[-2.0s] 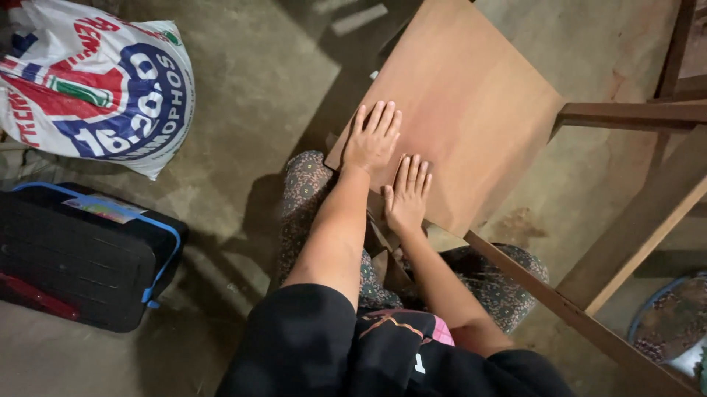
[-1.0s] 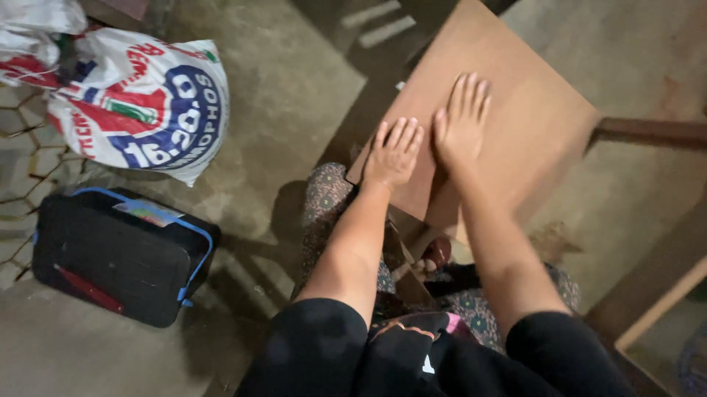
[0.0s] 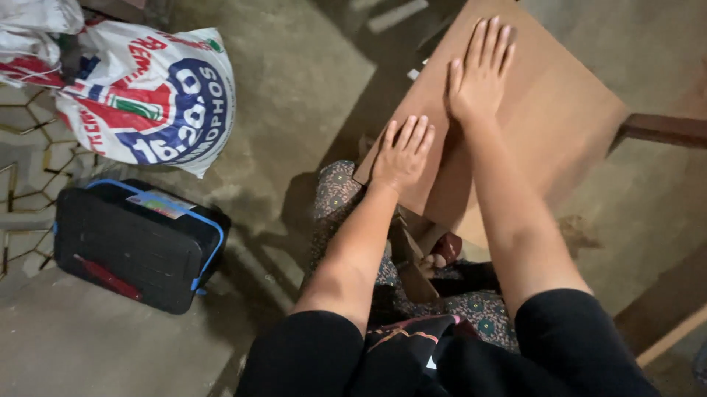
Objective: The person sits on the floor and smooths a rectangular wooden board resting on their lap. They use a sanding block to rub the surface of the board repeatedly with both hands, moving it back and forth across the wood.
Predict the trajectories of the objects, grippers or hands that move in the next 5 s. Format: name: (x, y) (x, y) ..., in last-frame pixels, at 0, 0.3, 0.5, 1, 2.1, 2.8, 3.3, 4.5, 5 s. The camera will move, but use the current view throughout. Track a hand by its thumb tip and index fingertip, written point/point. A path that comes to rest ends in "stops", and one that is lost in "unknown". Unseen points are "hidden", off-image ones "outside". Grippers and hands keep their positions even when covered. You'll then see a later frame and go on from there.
worn brown sanding block: hidden hidden hidden (474, 186) (484, 224) (508, 203) (527, 186) (573, 110) (490, 207)
left hand: (423, 149)/(432, 127) (426, 147)/(433, 124) (428, 149)/(435, 127) (428, 151)/(433, 130) (426, 150)/(434, 132) (470, 162)/(476, 137) (468, 164)/(475, 139) (475, 162)/(482, 138) (467, 162)/(475, 138)
right hand: (455, 57)/(482, 22) (464, 21)/outside (448, 90)/(473, 55) (442, 186)/(469, 161) (452, 221)/(482, 198) (557, 79)/(581, 72) (494, 182)/(526, 161) (537, 106)/(577, 82) (458, 203)/(488, 182)

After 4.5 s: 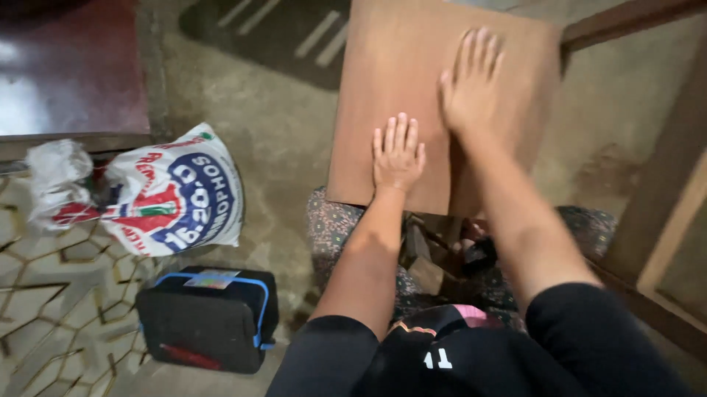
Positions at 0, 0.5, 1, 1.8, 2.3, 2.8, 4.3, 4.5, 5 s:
worn brown sanding block: (478, 60) (455, 178) (469, 24) (457, 190) (508, 57) (523, 60) (442, 191) (432, 195) (442, 77)
left hand: (421, 143)/(414, 120) (417, 146)/(409, 123) (419, 144)/(411, 120) (419, 150)/(412, 126) (420, 143)/(412, 119) (421, 143)/(414, 120) (465, 199)/(460, 171) (459, 214)/(449, 176) (476, 98)/(457, 51)
right hand: (444, 72)/(469, 34) (423, 187)/(442, 157) (436, 36)/outside (428, 198)/(447, 168) (476, 63)/(504, 28) (490, 66)/(523, 31) (486, 155)/(514, 133) (483, 151)/(511, 129) (477, 145)/(508, 122)

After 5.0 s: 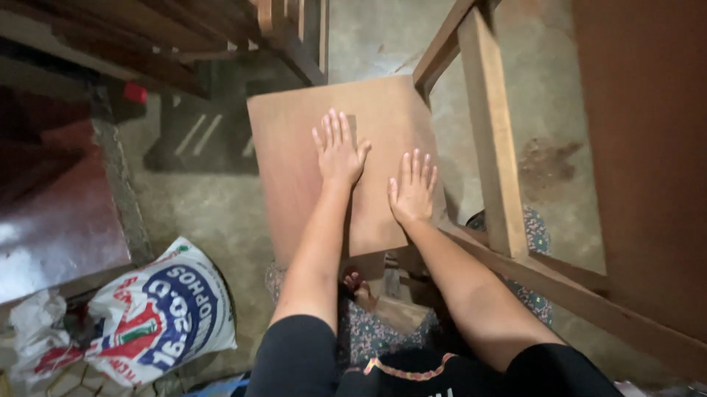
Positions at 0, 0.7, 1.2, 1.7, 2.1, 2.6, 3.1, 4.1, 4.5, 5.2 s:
worn brown sanding block: (340, 137) (353, 230) (330, 108) (361, 215) (329, 178) (321, 173) (322, 173) (282, 154) (378, 145) (242, 129)
left hand: (372, 144)/(342, 115) (381, 239)/(354, 209) (359, 112)/(328, 88) (386, 224)/(359, 194) (353, 182)/(326, 159) (334, 200)/(298, 197) (310, 198)/(297, 191) (322, 170)/(321, 172) (362, 154)/(355, 151) (236, 119)/(234, 123)
right hand: (390, 180)/(406, 153) (389, 184)/(405, 158) (390, 179)/(406, 154) (395, 180)/(409, 156) (395, 178)/(407, 155) (392, 181)/(408, 154) (386, 196)/(397, 172) (413, 177)/(403, 169) (419, 173)/(421, 162) (388, 178)/(396, 165)

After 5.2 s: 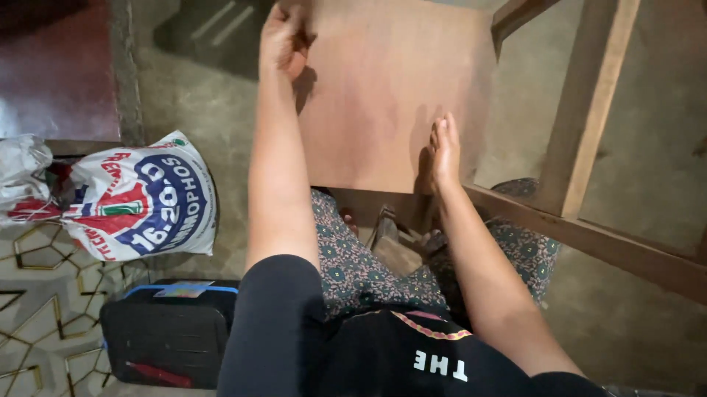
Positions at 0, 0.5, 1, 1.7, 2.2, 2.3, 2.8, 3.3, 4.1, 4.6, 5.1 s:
worn brown sanding block: (298, 20) (315, 80) (314, 148) (406, 139) (427, 154) (419, 155) (333, 112) (306, 134) (394, 133) (388, 127) (400, 151)
left hand: (299, 4)/(293, 8) (292, 87)/(268, 92) (290, 150)/(276, 145) (385, 142)/(374, 138) (426, 147)/(413, 140) (409, 149)/(403, 142) (326, 125)/(327, 116) (282, 136)/(260, 145) (304, 132)/(302, 133) (297, 121)/(284, 118) (299, 124)/(279, 117)
right hand: (443, 121)/(448, 113) (441, 125)/(447, 116) (439, 121)/(440, 110) (478, 111)/(486, 86) (451, 134)/(481, 103) (452, 141)/(481, 108) (440, 157)/(467, 126) (417, 166)/(437, 133) (429, 157)/(452, 132) (388, 113)/(396, 85) (373, 146)/(396, 116)

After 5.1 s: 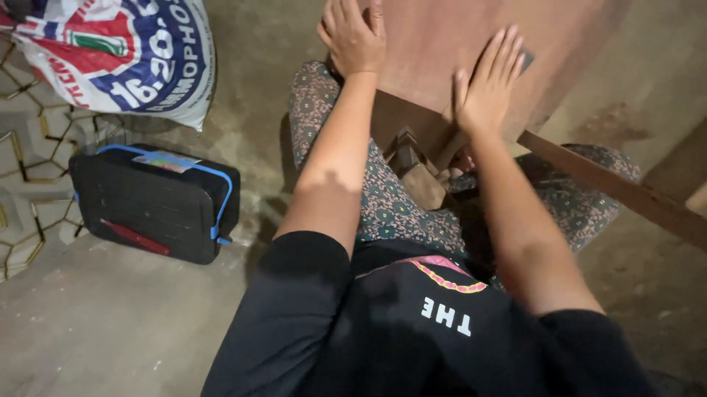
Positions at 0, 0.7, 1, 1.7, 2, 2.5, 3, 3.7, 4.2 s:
worn brown sanding block: (493, 82) (537, 94) (537, 89) (537, 75) (486, 110) (524, 22) (499, 42) (472, 86) outside
left hand: (375, 2)/outside (375, 23)/(356, 5) (378, 17)/outside (377, 17)/outside (384, 8)/outside (388, 10)/(360, 0) (391, 14)/(360, 2) (388, 12)/(359, 1) (388, 6)/outside
right hand: (461, 65)/(504, 32) (511, 67)/(548, 46) unknown

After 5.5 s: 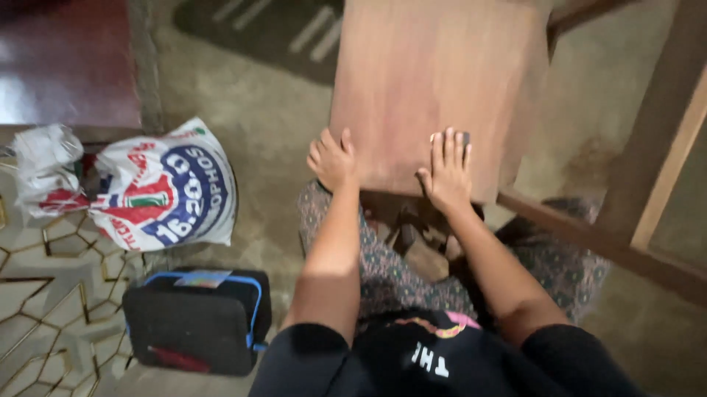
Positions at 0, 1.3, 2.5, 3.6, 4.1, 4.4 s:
worn brown sanding block: (451, 161) (496, 104) (495, 72) (483, 62) (464, 151) (475, 82)
right hand: (416, 165)/(436, 131) (462, 102)/(495, 70) (458, 74)/(491, 37) (447, 69)/(478, 32) (430, 153)/(456, 118) (443, 85)/(467, 52)

